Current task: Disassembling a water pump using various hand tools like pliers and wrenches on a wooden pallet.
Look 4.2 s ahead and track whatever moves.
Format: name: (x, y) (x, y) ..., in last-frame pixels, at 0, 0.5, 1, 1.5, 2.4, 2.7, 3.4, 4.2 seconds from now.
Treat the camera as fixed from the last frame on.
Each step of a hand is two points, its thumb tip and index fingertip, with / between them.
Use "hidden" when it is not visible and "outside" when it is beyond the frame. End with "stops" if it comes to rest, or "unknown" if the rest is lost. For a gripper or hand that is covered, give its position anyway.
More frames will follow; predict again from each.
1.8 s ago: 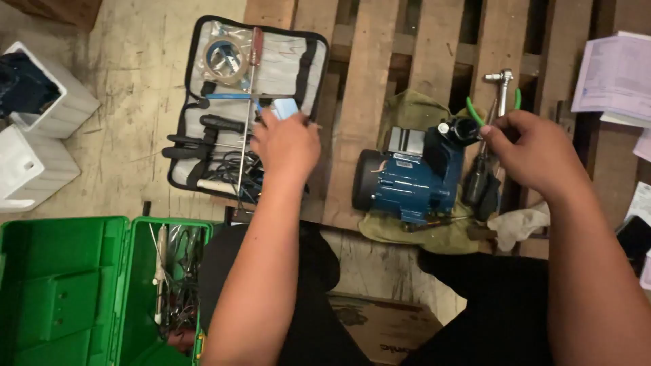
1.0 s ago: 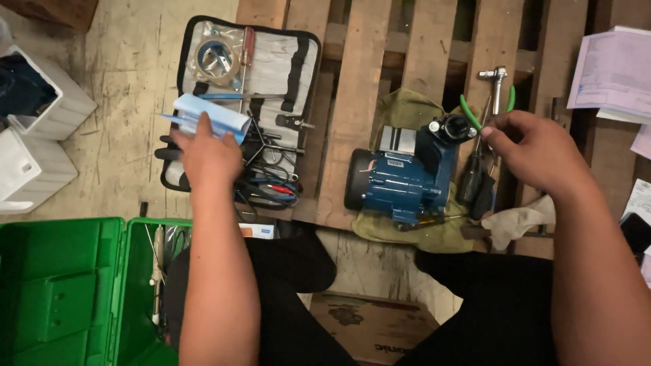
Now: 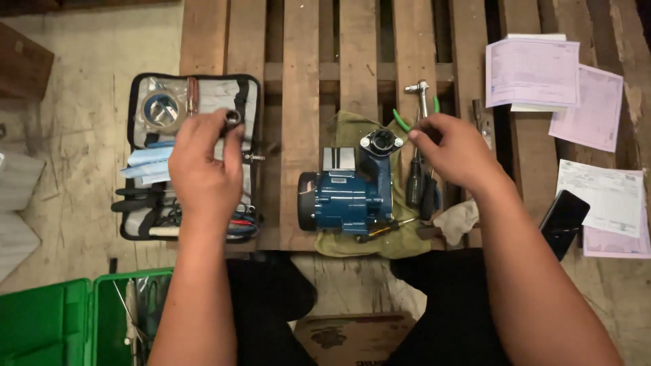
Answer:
black Y-shaped socket wrench: (232, 122) (386, 112) (425, 111) (436, 113) (418, 121) (416, 127) (404, 119) (421, 114)
left hand: (239, 126)/(233, 114) (374, 82)/(371, 78) (406, 88)/(402, 87) (409, 133)/(412, 126) (406, 142)/(412, 131) (400, 152)/(404, 134) (404, 155)/(393, 132) (403, 155)/(396, 128)
right hand: (413, 135)/(415, 128) (433, 114)/(424, 94) (428, 117)/(422, 116) (448, 123)/(443, 93) (425, 101)/(417, 121) (427, 137)/(419, 128) (409, 129)/(419, 124) (403, 138)/(415, 133)

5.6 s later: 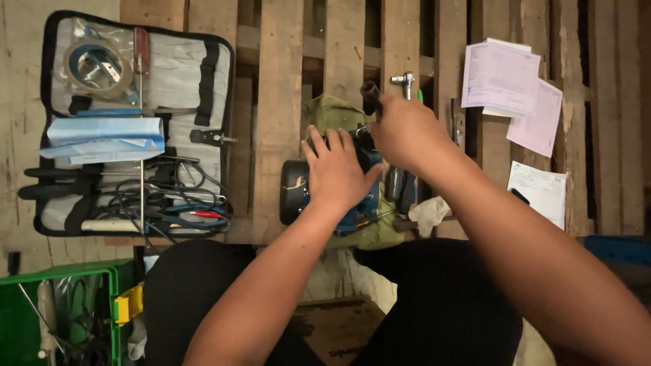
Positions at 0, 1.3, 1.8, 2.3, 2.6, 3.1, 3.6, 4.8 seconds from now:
black Y-shaped socket wrench: (387, 110) (384, 115) (399, 123) (452, 122) (430, 116) (437, 119) (421, 113) hidden
right hand: (372, 124)/(381, 121) (371, 109)/(380, 110) (374, 124)/(380, 135) (428, 140)/(436, 138) (418, 136)/(427, 135) (416, 136)/(425, 139) (406, 128)/(425, 141) (434, 139)/(433, 126)

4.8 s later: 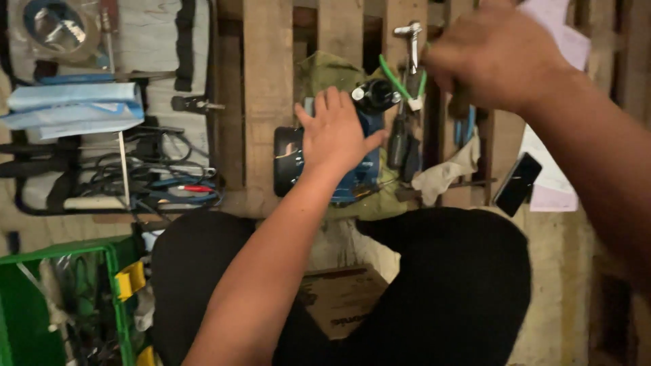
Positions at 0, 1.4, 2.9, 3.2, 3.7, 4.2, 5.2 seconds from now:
black Y-shaped socket wrench: hidden (394, 82) (446, 57) (385, 63) (402, 70) (503, 88) (475, 156)
left hand: (387, 132)/(344, 100) (386, 134)/(345, 95) (388, 132)/(346, 100) (385, 132)/(345, 99) (386, 131)/(348, 104) (389, 128)/(347, 89) (365, 97)/(366, 83)
right hand: (442, 94)/(441, 77) (370, 101)/(365, 95) (436, 65)/(430, 45) (380, 82)/(395, 70) (377, 94)/(379, 96) (487, 103)/(494, 94) (471, 160)/(465, 148)

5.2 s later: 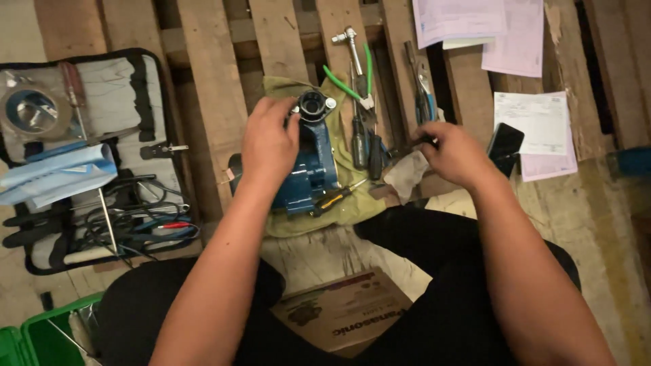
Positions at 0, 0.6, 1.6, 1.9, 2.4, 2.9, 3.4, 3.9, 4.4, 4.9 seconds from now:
black Y-shaped socket wrench: (425, 141) (341, 74) (336, 82) (334, 83) (338, 88) (340, 88) (340, 87) (336, 91) (336, 84) (342, 89)
left hand: (296, 114)/(295, 100) (320, 96)/(328, 69) (332, 93)/(334, 98) (330, 99)/(333, 97) (329, 105)/(331, 92) (333, 103)/(336, 102) (335, 99)/(333, 93) (335, 107)/(339, 101) (332, 96)/(341, 74) (339, 101)/(336, 93)
right hand: (422, 146)/(414, 136) (338, 55)/(337, 74) (331, 90)/(334, 73) (332, 93)/(331, 77) (330, 94)/(334, 81) (332, 92)/(325, 74) (333, 99)/(343, 94) (339, 102)/(332, 88) (335, 97)/(337, 78) (335, 100)/(345, 89)

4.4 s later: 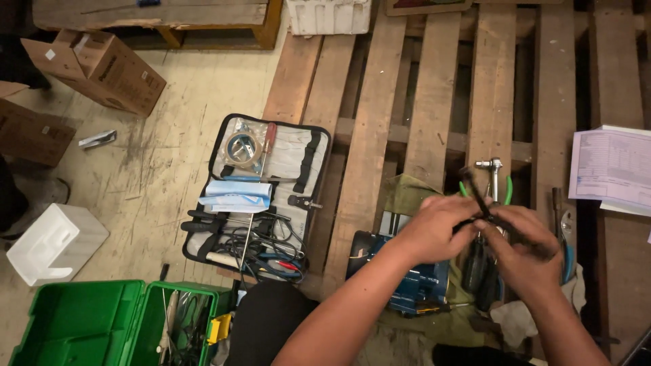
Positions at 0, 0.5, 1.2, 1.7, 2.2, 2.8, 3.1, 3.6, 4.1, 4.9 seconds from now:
left hand: (479, 224)/(492, 207) (481, 228)/(478, 219) (478, 226)/(483, 215) (476, 227)/(485, 218) (481, 225)/(480, 220) (475, 226)/(483, 217) (481, 222)/(480, 218) (473, 223)/(471, 226) (477, 228)/(479, 208) (478, 230)/(488, 214)
right hand: (480, 225)/(488, 210) (478, 227)/(490, 219) (485, 227)/(487, 217) (483, 225)/(489, 213) (481, 224)/(490, 217) (479, 223)/(492, 214) (476, 222)/(488, 215) (477, 223)/(484, 208) (480, 222)/(487, 212) (505, 202)/(483, 210)

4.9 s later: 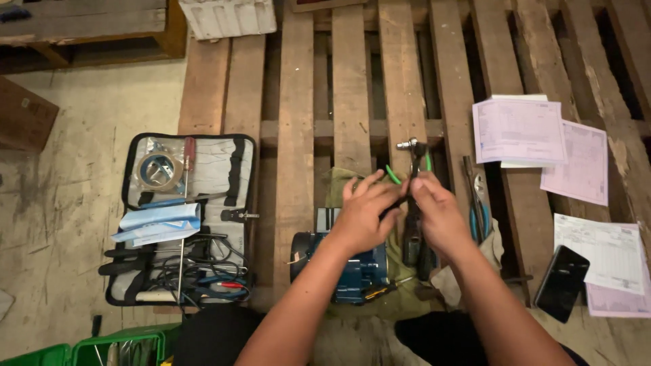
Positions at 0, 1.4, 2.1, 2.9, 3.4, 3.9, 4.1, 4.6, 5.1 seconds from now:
black Y-shaped socket wrench: (412, 190) (410, 193) (374, 193) (372, 197) (368, 194) (363, 194) (366, 200) (359, 199) (358, 196)
left hand: (400, 211)/(407, 194) (379, 226)/(365, 184) (367, 215)/(365, 194) (362, 206)/(370, 201) (368, 205)/(361, 196) (359, 210)/(349, 184) (358, 209)/(357, 194) (359, 210)/(360, 194) (360, 212)/(360, 200)
right hand: (415, 182)/(399, 191) (403, 192)/(399, 186) (365, 196)/(363, 190) (379, 172)/(375, 183) (362, 205)/(367, 189) (361, 205)/(358, 189) (358, 210)/(360, 195) (366, 201)/(363, 195) (362, 205)/(367, 202)

